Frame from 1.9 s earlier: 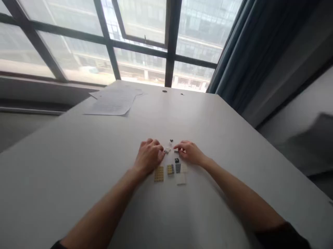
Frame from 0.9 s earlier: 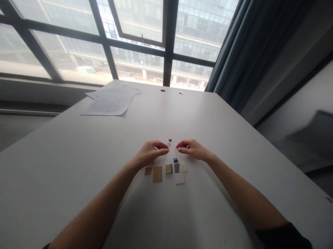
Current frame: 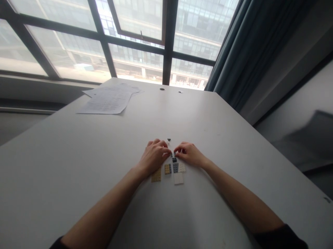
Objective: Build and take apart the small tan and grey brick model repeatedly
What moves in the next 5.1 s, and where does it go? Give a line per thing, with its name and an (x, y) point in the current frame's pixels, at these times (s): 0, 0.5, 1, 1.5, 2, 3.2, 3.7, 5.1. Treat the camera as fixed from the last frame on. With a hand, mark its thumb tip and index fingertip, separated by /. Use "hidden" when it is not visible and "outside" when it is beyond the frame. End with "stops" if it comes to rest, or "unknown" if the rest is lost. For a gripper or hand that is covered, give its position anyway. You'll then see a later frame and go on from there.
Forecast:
small grey piece: (174, 155) (171, 155) (169, 157) stops
white curved piece: (167, 147) (167, 147) (167, 147) (167, 147) (166, 147) (181, 159) stops
left hand: (170, 154)/(172, 156) (168, 154)/(169, 156) (166, 156)/(166, 159) (163, 154)/(163, 153) (146, 145)/(148, 144) (146, 152)/(148, 150) (145, 151)/(148, 149) (143, 151)/(147, 146)
right hand: (177, 154)/(174, 153) (174, 153)/(171, 154) (170, 155)/(169, 156) (171, 154)/(169, 154) (167, 149)/(164, 148) (184, 157)/(182, 158) (174, 144)/(170, 139) (188, 164)/(185, 159)

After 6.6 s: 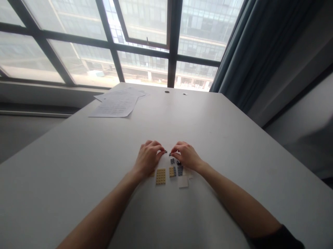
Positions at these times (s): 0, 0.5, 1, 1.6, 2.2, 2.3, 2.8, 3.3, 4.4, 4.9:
grey and cream plate: (183, 171) (183, 171) (183, 171) (183, 171) (183, 171) (183, 171) (182, 168) (215, 165) (230, 166) (230, 166)
white square tile: (183, 182) (183, 182) (183, 182) (183, 182) (183, 182) (183, 182) (183, 182) (183, 182) (183, 180) (213, 187)
left hand: (165, 151)/(165, 153) (167, 155)/(167, 157) (167, 155)/(168, 157) (152, 145)/(152, 146) (141, 159)/(141, 155) (144, 164)/(144, 158) (154, 179)/(158, 175) stops
right hand: (173, 154)/(172, 155) (175, 155)/(174, 156) (175, 155)/(174, 156) (184, 141)/(183, 141) (196, 161)/(192, 158) (195, 175)/(191, 167) (174, 191)/(177, 176) (213, 179)/(211, 168) (182, 208)/(181, 186) (217, 209)/(212, 194)

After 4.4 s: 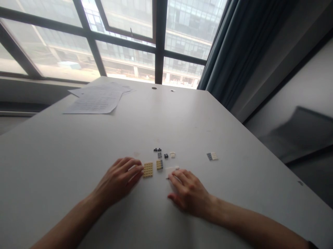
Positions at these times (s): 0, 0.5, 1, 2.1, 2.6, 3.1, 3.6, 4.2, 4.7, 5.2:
large tan plate: (148, 169) (148, 169) (148, 169) (148, 169) (148, 169) (148, 169) (148, 169) (155, 172) (190, 167) (193, 163)
tan and grey brick: (160, 165) (160, 165) (160, 165) (160, 165) (160, 165) (160, 165) (160, 165) (169, 167) (199, 158) (202, 156)
white square tile: (170, 172) (197, 176) (214, 166) stops
small white brick: (177, 168) (177, 168) (177, 168) (220, 161) stops
left hand: (140, 173)/(143, 171) (140, 173)/(143, 172) (139, 173)/(143, 172) (139, 173)/(143, 171) (139, 173)/(143, 172) (139, 173)/(143, 171) (144, 192)/(148, 161) (152, 206)/(157, 172) (198, 194)/(191, 164) (206, 183)/(200, 158)
right hand: (168, 197)/(168, 177) (200, 194)/(196, 182) (217, 177)/(212, 168) (224, 161)/(222, 161) (221, 168)/(217, 165) (219, 170)/(213, 165) (167, 192)/(167, 167) (167, 200)/(167, 169) (199, 182)/(197, 160) (202, 176)/(202, 157)

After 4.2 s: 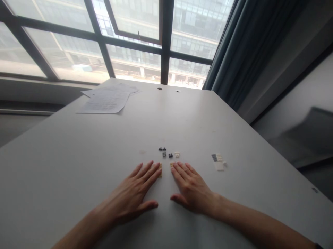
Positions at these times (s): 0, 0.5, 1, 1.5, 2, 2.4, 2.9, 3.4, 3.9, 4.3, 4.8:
large tan plate: (159, 170) (194, 167) (197, 163) (200, 160) stops
tan and grey brick: (173, 166) (203, 159) (207, 157) stops
black square brick: (171, 155) (171, 155) (171, 155) (171, 155) (171, 155) (171, 155) (171, 155) (179, 152) (213, 150) stops
small grey piece: (163, 154) (163, 154) (163, 154) (163, 154) (163, 154) (163, 154) (163, 154) (163, 154) (163, 154) (163, 154) (185, 147)
small grey piece: (165, 154) (165, 154) (165, 154) (165, 154) (165, 154) (165, 154) (165, 154) (165, 154) (165, 154) (165, 154) (187, 147)
white curved piece: (177, 154) (177, 154) (177, 154) (177, 154) (184, 147) (215, 146) (214, 146) stops
left hand: (156, 204)/(162, 170) (201, 195)/(195, 164) (210, 184)/(204, 158) (171, 162)/(168, 142) (162, 167)/(162, 147) unknown
right hand: (171, 198)/(171, 168) (203, 182)/(201, 160) (206, 177)/(206, 157) (201, 169)/(200, 154) (185, 160)/(183, 149) (217, 153)/(215, 148) (199, 156)/(199, 149) (180, 161)/(178, 154) (214, 154)/(212, 150) (170, 168)/(169, 158) (185, 155)/(184, 151)

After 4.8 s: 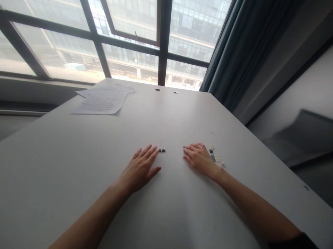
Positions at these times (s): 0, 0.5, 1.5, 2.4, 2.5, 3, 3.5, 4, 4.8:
large tan plate: (199, 161) (199, 161) (199, 161) (199, 161) (199, 161) (199, 161) (199, 161) (199, 161) (117, 178)
grey and cream plate: (215, 158) (215, 158) (215, 158) (215, 158) (215, 158) (215, 158) (215, 158) (215, 158) (151, 163)
black square brick: (211, 151) (211, 151) (211, 151) (211, 151) (211, 151) (211, 151) (211, 151) (211, 151) (156, 157)
small grey piece: (184, 148) (204, 149) hidden hidden hidden (204, 151) (204, 151) (204, 151) hidden
small grey piece: (186, 148) (206, 149) hidden hidden hidden (205, 151) (205, 151) (205, 151) hidden
small black piece: (164, 150) (164, 150) (180, 147) (197, 147) (198, 147) (197, 148) (197, 148) (197, 148) hidden
small black piece: (160, 150) (166, 149) (176, 148) (195, 147) (195, 147) (194, 148) (194, 148) (194, 148) hidden
left hand: (160, 167)/(159, 150) (161, 167)/(162, 150) (177, 163)/(178, 151) (199, 162)/(198, 149) (200, 161)/(198, 148) (41, 145)/(88, 123) outside/(151, 188) (134, 215)/(144, 189) (124, 195)/(119, 156)
right hand: (184, 156)/(183, 153) (206, 155)/(203, 151) (183, 152)/(180, 151) (199, 149)/(196, 149) (200, 149)/(197, 148) (235, 135)/(224, 131) (177, 227)/(164, 185) (190, 201)/(184, 178) (123, 182)/(120, 159)

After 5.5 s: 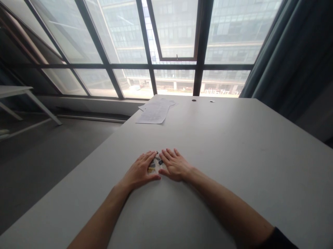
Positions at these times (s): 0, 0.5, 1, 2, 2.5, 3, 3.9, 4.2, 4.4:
large tan plate: (151, 169) (149, 169) (145, 168) hidden hidden (190, 164) (195, 162) stops
left hand: (159, 176)/(158, 153) (151, 159)/(146, 148) unknown
right hand: (158, 172)/(159, 154) (177, 162)/(174, 156) (282, 190)/(259, 164) (223, 220)/(217, 191) (192, 188)/(200, 158) (195, 173)/(194, 151) (204, 167)/(199, 163) (204, 168)/(199, 163) (202, 171)/(197, 164)

